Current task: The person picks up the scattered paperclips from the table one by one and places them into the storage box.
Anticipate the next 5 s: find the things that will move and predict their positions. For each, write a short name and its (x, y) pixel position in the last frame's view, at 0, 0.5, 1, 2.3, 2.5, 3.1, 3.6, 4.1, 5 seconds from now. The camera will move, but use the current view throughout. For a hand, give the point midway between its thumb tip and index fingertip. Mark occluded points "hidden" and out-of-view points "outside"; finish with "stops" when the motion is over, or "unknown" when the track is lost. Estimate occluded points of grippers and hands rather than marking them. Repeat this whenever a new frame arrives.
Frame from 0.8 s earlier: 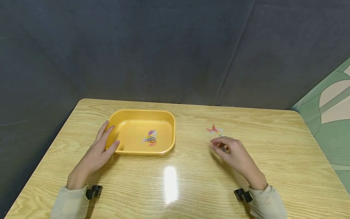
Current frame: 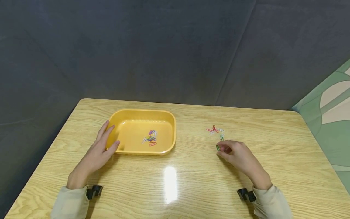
green paperclip: (218, 148) (218, 149) (218, 151) (214, 152) (213, 151) (211, 149) (210, 147) (209, 145) (206, 143)
right hand: (221, 150) (221, 151) (222, 153) (218, 153) (218, 152) (214, 150) (214, 148) (213, 147) (209, 144)

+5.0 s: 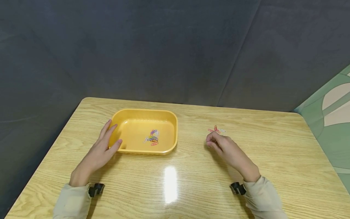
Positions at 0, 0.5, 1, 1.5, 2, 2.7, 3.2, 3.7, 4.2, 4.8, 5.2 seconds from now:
green paperclip: (207, 143) (205, 141) (203, 141) (202, 140) (196, 137) (187, 134) (178, 132) (170, 132) (164, 130) (159, 130) (157, 130)
right hand: (211, 144) (210, 143) (208, 142) (207, 141) (201, 138) (191, 136) (182, 133) (175, 133) (170, 131) (165, 129) (163, 131)

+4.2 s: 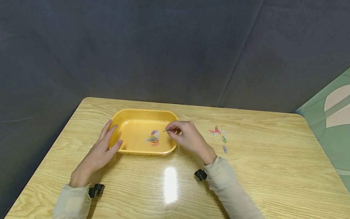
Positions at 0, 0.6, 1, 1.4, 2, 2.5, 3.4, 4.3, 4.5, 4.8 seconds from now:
green paperclip: (165, 131) (160, 130) (157, 130) (156, 132) (154, 136) (154, 138) (155, 139) (159, 142) stops
right hand: (171, 132) (166, 130) (163, 131) (162, 133) (159, 136) (158, 137) (158, 136) (160, 133) (161, 132) (164, 132)

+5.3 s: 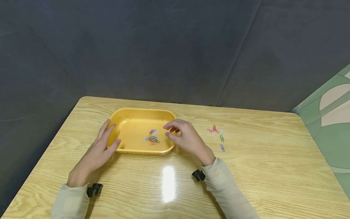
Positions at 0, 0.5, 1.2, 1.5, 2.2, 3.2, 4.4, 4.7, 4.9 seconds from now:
right hand: (169, 132) (178, 134) (192, 136) (198, 137) (208, 139) (223, 144) (226, 150) stops

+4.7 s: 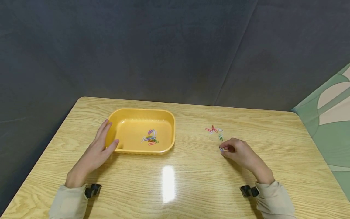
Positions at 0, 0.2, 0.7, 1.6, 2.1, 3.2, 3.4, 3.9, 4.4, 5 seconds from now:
purple paperclip: (221, 150) (221, 150) (221, 152) (220, 151) (220, 149) (217, 144) (215, 143) (211, 137) (205, 137) (196, 134)
right hand: (224, 151) (225, 152) (226, 154) (224, 153) (224, 150) (220, 145) (218, 144) (215, 138) (210, 138) (200, 136)

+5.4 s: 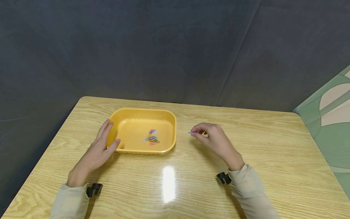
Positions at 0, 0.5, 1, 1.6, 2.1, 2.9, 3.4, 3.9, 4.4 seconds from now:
purple paperclip: (191, 132) (184, 130) (176, 127) (169, 126) (164, 127) (157, 129) (154, 132) (153, 135) (154, 135)
right hand: (195, 134) (188, 132) (181, 129) (174, 127) (168, 128) (162, 130) (159, 133) stops

